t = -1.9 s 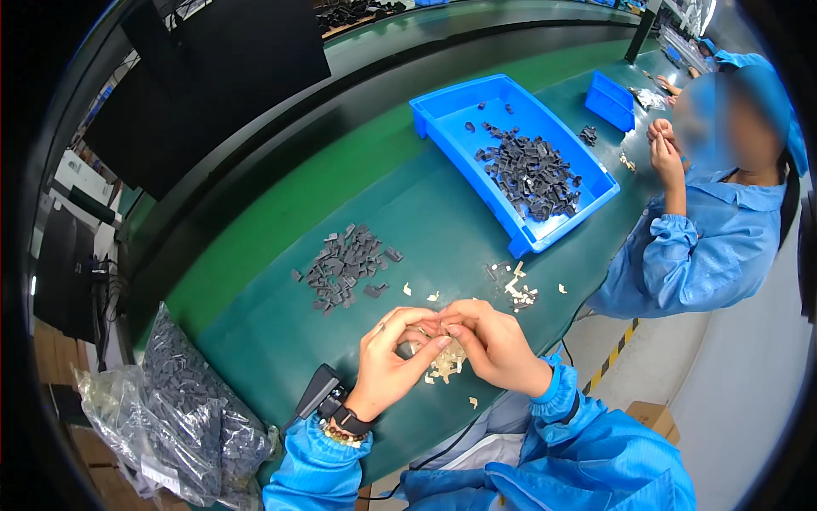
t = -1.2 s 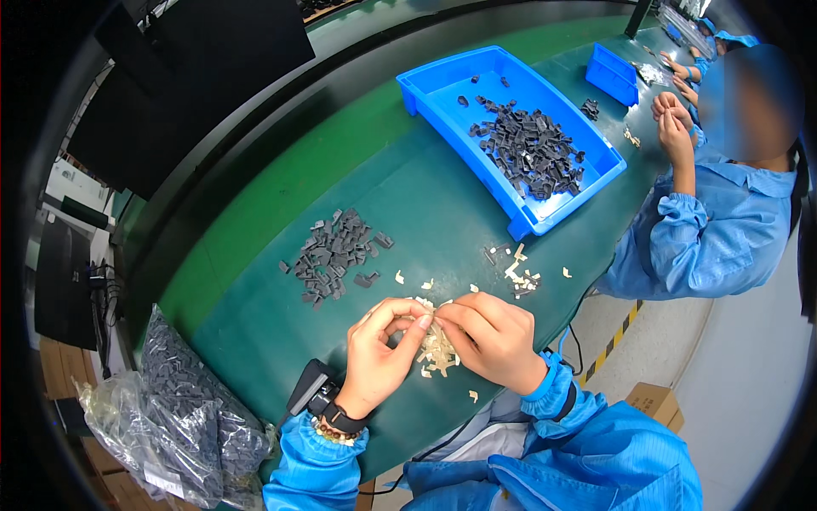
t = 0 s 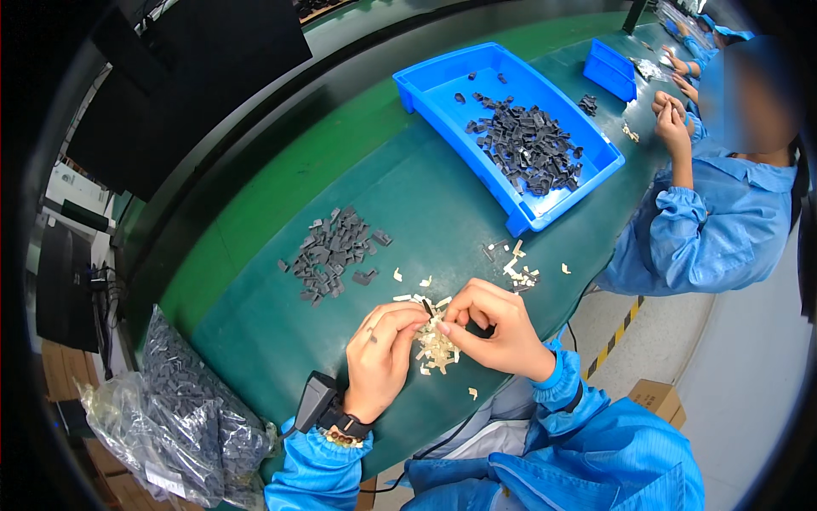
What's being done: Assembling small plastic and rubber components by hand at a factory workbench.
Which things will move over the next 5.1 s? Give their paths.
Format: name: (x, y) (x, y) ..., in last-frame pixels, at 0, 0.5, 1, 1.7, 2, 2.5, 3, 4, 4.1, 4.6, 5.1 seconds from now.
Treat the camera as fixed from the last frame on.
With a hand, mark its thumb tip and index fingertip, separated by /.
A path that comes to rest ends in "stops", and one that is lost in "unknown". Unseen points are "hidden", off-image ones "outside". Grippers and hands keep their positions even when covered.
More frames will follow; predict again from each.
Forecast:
small black adhesive strip: (428, 308) (444, 317) (445, 328) (450, 354) (453, 357) (477, 310) (479, 288) (475, 289) (469, 293) (457, 299) (450, 317)
dark grey plastic shell: (361, 278) (361, 278) (361, 278) (361, 278) (361, 278) (361, 278) (361, 278) (366, 291) (388, 300) (440, 322) (438, 321)
left hand: (417, 319)/(420, 315) (424, 335)/(437, 327) (428, 338)/(424, 317) (443, 351)/(435, 349) (446, 353)/(437, 351) (440, 340)/(428, 339) (365, 291)/(355, 273) (361, 289)/(364, 279) (378, 298)/(376, 291) (424, 326)/(430, 313) (422, 330)/(425, 318)
right hand: (450, 318)/(453, 318) (450, 328)/(451, 321) (454, 325)/(452, 318) (457, 350)/(449, 343) (459, 355)/(452, 348) (474, 314)/(480, 309) (475, 298)/(481, 293) (474, 296)/(478, 291) (468, 302)/(474, 296) (461, 321)/(461, 296) (458, 321)/(463, 319)

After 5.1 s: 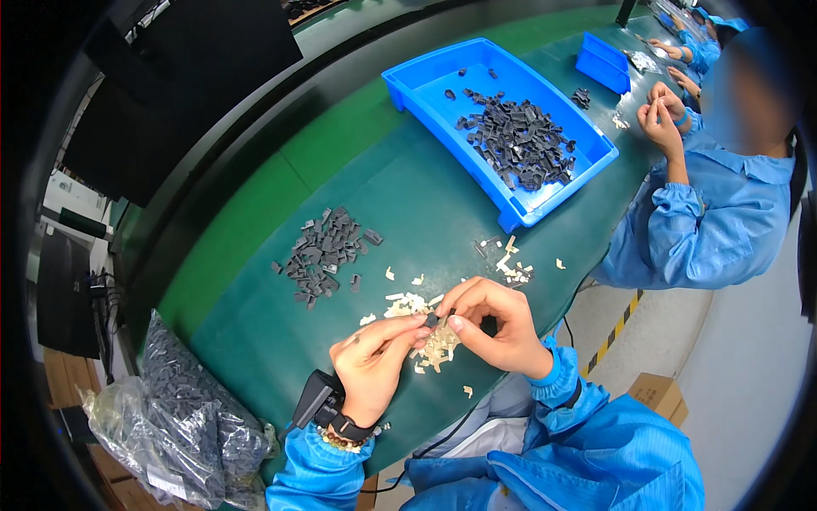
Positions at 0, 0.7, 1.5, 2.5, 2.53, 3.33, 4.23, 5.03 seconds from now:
dark grey plastic shell: (431, 319) (433, 320) (432, 323) (431, 323) (431, 323) (443, 335) (493, 245) hidden
left hand: (416, 329)/(418, 317) (415, 329)/(418, 320) (412, 328)/(417, 319) (411, 330)/(418, 322) (411, 330)/(417, 322) (427, 340)/(426, 330) (434, 330)/(418, 315) (442, 336)/(433, 319)
right hand: (451, 319)/(455, 317) (445, 323)/(447, 320) (444, 325)/(448, 320) (439, 327)/(447, 321) (439, 327)/(448, 321) (458, 335)/(456, 318) (499, 253)/(503, 237) (524, 285)/(534, 264)

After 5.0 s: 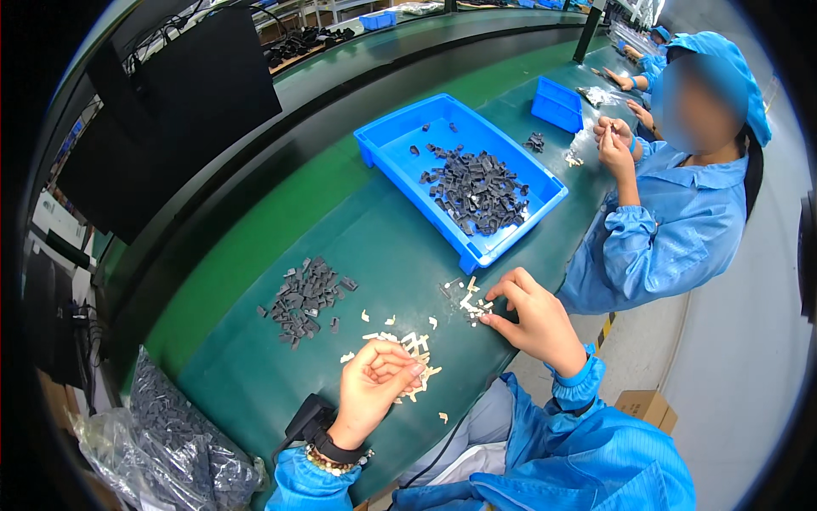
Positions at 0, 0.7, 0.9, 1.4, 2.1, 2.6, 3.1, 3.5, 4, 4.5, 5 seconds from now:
small black adhesive strip: hidden (482, 308) (465, 320) (417, 360) (404, 354) (407, 355) (399, 350) (410, 356) (408, 370) (413, 376) (415, 373)
left hand: (415, 370)/(406, 355) (418, 372)/(409, 359) (416, 372)/(408, 359) (411, 363)/(409, 357) (398, 355)/(399, 349) (404, 359)/(401, 355) (390, 359)/(391, 355) (401, 365)/(401, 362) (408, 376)/(396, 369) stops
right hand: (487, 319)/(495, 299) (490, 310)/(489, 305) (482, 323)/(474, 317) (428, 363)/(422, 361) (414, 361)/(411, 352) (416, 358)/(413, 353) (421, 353)/(423, 352) (416, 361)/(417, 356) (417, 372)/(412, 363) stops

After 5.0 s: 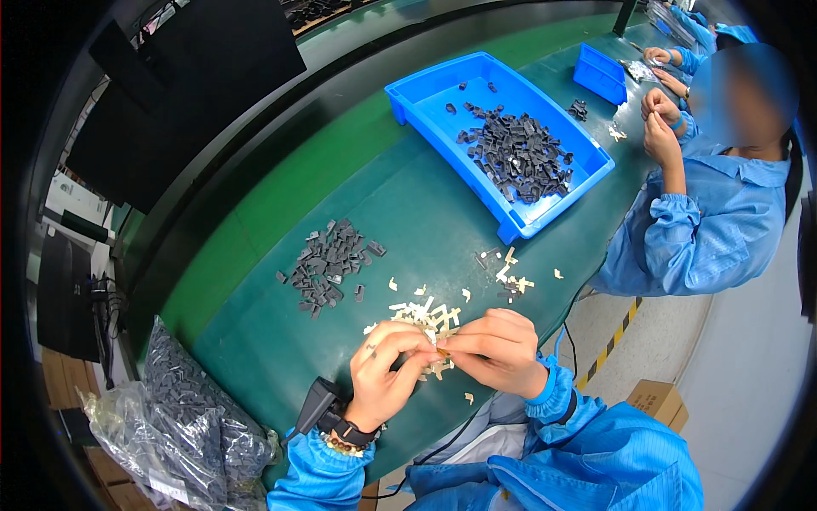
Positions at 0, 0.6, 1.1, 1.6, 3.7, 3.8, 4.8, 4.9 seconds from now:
small black adhesive strip: (442, 351) (460, 305) (447, 320) (444, 322) (444, 322) (453, 320) hidden hidden
dark grey plastic shell: (359, 291) (359, 291) (384, 309) (430, 326) (436, 327) (445, 325) (449, 371) (442, 364)
left hand: (433, 350)/(426, 344) (389, 315)/(384, 310) (374, 312)/(374, 299) (412, 333)/(409, 322) (415, 333)/(413, 326) (418, 333)/(417, 325) (433, 369)/(409, 360) (428, 363)/(397, 356)
right hand: (450, 349)/(443, 342) (460, 315)/(465, 312) (451, 327)/(455, 322) (448, 329)/(451, 328) (448, 331)/(452, 327) (454, 330)/(457, 326) (455, 383)/(441, 353) (450, 373)/(440, 349)

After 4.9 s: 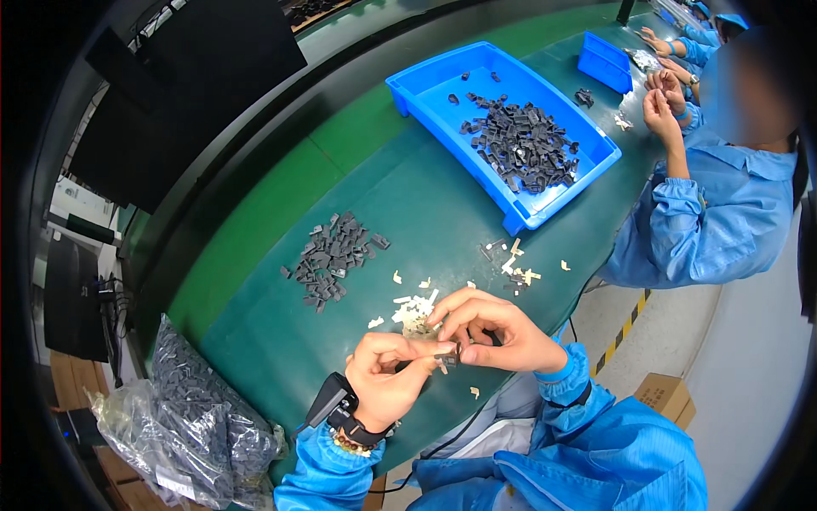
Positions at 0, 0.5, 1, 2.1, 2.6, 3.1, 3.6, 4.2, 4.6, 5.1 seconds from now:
small black adhesive strip: hidden hidden hidden (527, 280) (536, 271) (441, 324) (443, 324) (438, 322) (431, 316) (446, 321)
left hand: (434, 355)/(403, 348) (429, 345)/(404, 340) (437, 344)/(410, 338) (450, 335)/(435, 328) (454, 335)/(442, 327) (437, 332)/(431, 318) (435, 327)/(433, 321) (431, 329)/(430, 319) (414, 322)/(418, 321) (431, 334)/(438, 329)
right hand: (455, 365)/(446, 341) (460, 351)/(455, 334) (459, 349)/(452, 335) (533, 284)/(542, 273) (538, 274)/(544, 269) (447, 326)/(446, 318) (450, 327)/(449, 316) (447, 330)/(444, 322) (460, 311)/(460, 308) (452, 330)/(450, 323)

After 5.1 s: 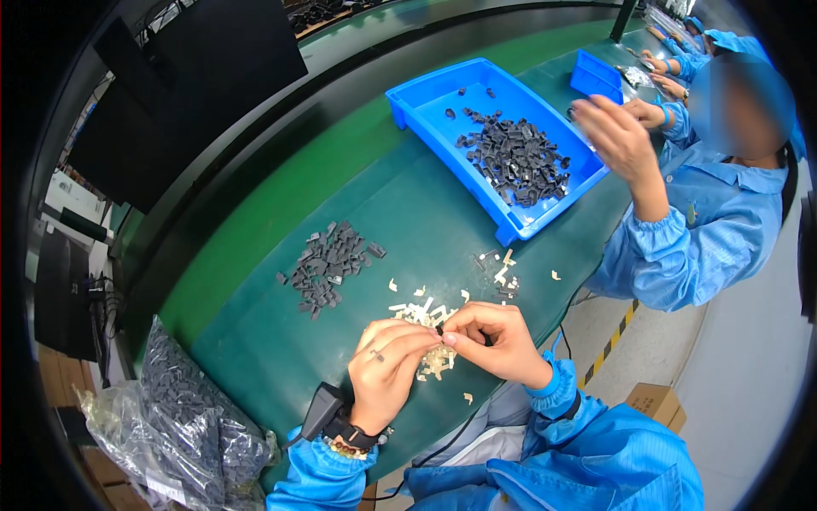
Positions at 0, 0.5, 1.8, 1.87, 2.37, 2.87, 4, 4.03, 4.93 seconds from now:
small black adhesive strip: (440, 330) (444, 345) (446, 355) (446, 355) (460, 338) (463, 318) (458, 315) (457, 315) (450, 318)
dark grey plastic shell: hidden hidden hidden hidden hidden hidden (380, 312) (391, 314) (434, 328)
left hand: (426, 342)/(433, 336) (445, 353)/(432, 346) (451, 366)/(440, 362) (451, 366)/(441, 361) (444, 356)/(429, 352) (358, 312)/(356, 305) (362, 312)/(371, 300) (372, 316)/(381, 306) (428, 342)/(425, 322)
right hand: (446, 338)/(445, 331) (450, 345)/(445, 336) (458, 359)/(453, 351) (458, 359)/(453, 351) (464, 335)/(463, 327) (464, 324)/(465, 317) (458, 325)/(460, 317) (458, 325)/(459, 316) (456, 326)/(456, 323)

